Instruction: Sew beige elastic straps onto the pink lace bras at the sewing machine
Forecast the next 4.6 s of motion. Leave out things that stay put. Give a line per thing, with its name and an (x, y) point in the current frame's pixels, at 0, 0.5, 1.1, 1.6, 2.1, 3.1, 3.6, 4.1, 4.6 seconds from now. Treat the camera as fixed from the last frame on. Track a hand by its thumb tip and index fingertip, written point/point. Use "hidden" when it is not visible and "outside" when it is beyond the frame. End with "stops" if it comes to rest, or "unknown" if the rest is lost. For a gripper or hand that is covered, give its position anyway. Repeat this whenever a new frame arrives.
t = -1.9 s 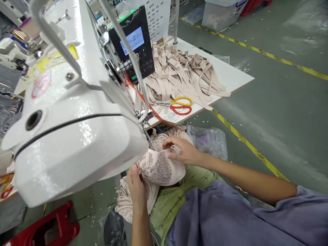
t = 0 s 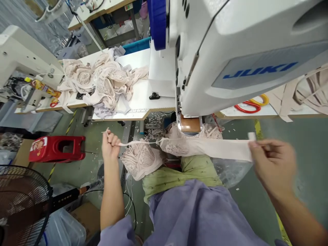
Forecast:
pink lace bra with strap: (187, 147) (197, 154) (181, 147) (175, 151) (182, 146) (187, 143) (187, 142) (198, 142) (197, 141)
left hand: (106, 131)/(110, 133) (190, 152)/(188, 157) (190, 152)/(196, 150) (192, 161)/(184, 172) (187, 147)/(186, 151) (200, 150)/(197, 149) (197, 148)/(195, 148) (207, 151)/(205, 152) (208, 147)/(202, 149)
right hand: (240, 144)/(251, 142) (190, 151)/(188, 152) (189, 142)/(190, 145) (189, 164)/(185, 156) (210, 147)/(206, 148) (202, 151)/(200, 154) (210, 147)/(204, 145) (212, 151)/(210, 146) (212, 149)/(205, 149)

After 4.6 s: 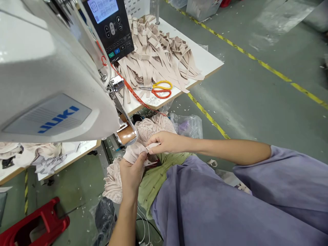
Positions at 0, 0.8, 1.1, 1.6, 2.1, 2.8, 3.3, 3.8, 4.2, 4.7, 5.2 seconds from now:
pink lace bra with strap: (137, 152) (131, 165) (124, 143) (120, 144) (118, 145) (136, 139) (145, 133) (139, 132) (138, 133) (131, 142) (156, 151)
left hand: (146, 153)/(145, 155) (99, 203)/(105, 157) (132, 156)/(125, 141) (132, 151)/(126, 135) (131, 152)/(127, 136) (131, 146)/(123, 131) (132, 145)/(122, 128) (134, 145)/(123, 128) (134, 145)/(122, 129) (146, 149)/(118, 139) (155, 166)/(154, 150)
right hand: (149, 153)/(148, 153) (135, 156)/(133, 158) (130, 135)/(136, 132) (130, 130)/(127, 132) (134, 132)/(126, 135) unknown

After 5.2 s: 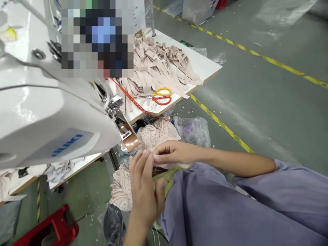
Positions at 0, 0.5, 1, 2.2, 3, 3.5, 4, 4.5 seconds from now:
pink lace bra with strap: (156, 161) (147, 159) (143, 157) (137, 167) (133, 165) (132, 163) (145, 154) (140, 177)
red and yellow scissors: (158, 96) (158, 96) (158, 96) (164, 164) (158, 167) (159, 114) (160, 94) (160, 94)
left hand: (156, 176)/(154, 161) (143, 163)/(149, 170) (140, 160)/(146, 169) (138, 170)/(142, 175) (133, 168)/(138, 176) (128, 167)/(133, 172) (137, 170)/(136, 163) unknown
right hand: (156, 162)/(157, 166) (151, 160)/(145, 155) (146, 160)/(146, 161) (165, 169)/(160, 160) (159, 172)/(153, 163) (159, 126)/(156, 119) (148, 143)/(152, 144) (136, 151)/(137, 154)

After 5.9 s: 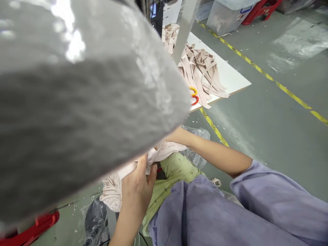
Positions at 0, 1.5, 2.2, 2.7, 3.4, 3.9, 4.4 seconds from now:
pink lace bra with strap: (154, 154) (153, 153) (166, 169) (187, 177) (174, 185) (171, 161) (169, 147)
left hand: (151, 166)/(142, 146) (155, 165)/(144, 145) (185, 186)/(160, 163) (178, 193)/(177, 169) (166, 194)/(175, 205) unknown
right hand: (142, 127)/(141, 129) (160, 134)/(157, 136) (169, 158)/(168, 160) (189, 179)/(186, 182) (190, 193)/(189, 194) unknown

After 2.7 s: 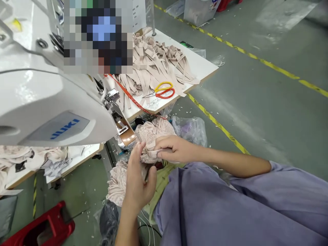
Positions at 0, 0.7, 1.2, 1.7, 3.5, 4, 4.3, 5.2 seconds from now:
pink lace bra with strap: (151, 152) (147, 161) (149, 146) (151, 137) (148, 123) (148, 123) (148, 123) hidden
pink lace bra: hidden hidden hidden hidden (159, 157) (167, 165) (155, 163) (137, 152)
beige elastic strap: hidden hidden hidden hidden (166, 48) (163, 147) (151, 134) hidden
left hand: (151, 166)/(144, 147) (144, 171)/(149, 176) unknown
right hand: (157, 155)/(158, 158) (158, 165)/(159, 166) unknown

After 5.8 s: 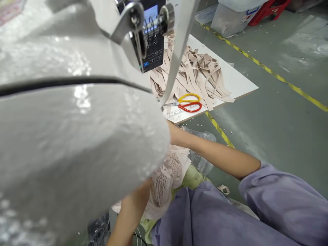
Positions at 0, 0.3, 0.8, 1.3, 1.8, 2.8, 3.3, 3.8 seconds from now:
pink lace bra: (165, 178) (165, 176) (165, 173) (165, 169) (162, 172) (169, 164) (172, 160) (159, 167)
left hand: (148, 159)/(146, 151) (150, 157)/(145, 151) (149, 157)/(147, 150) (145, 163)/(145, 156) (143, 163)/(145, 156) (164, 167)/(153, 151) (162, 164)/(153, 149) (133, 160)/(137, 168)
right hand: (144, 134)/(149, 132) (145, 133)/(149, 132) (144, 133)/(150, 132) (144, 131)/(142, 129) stops

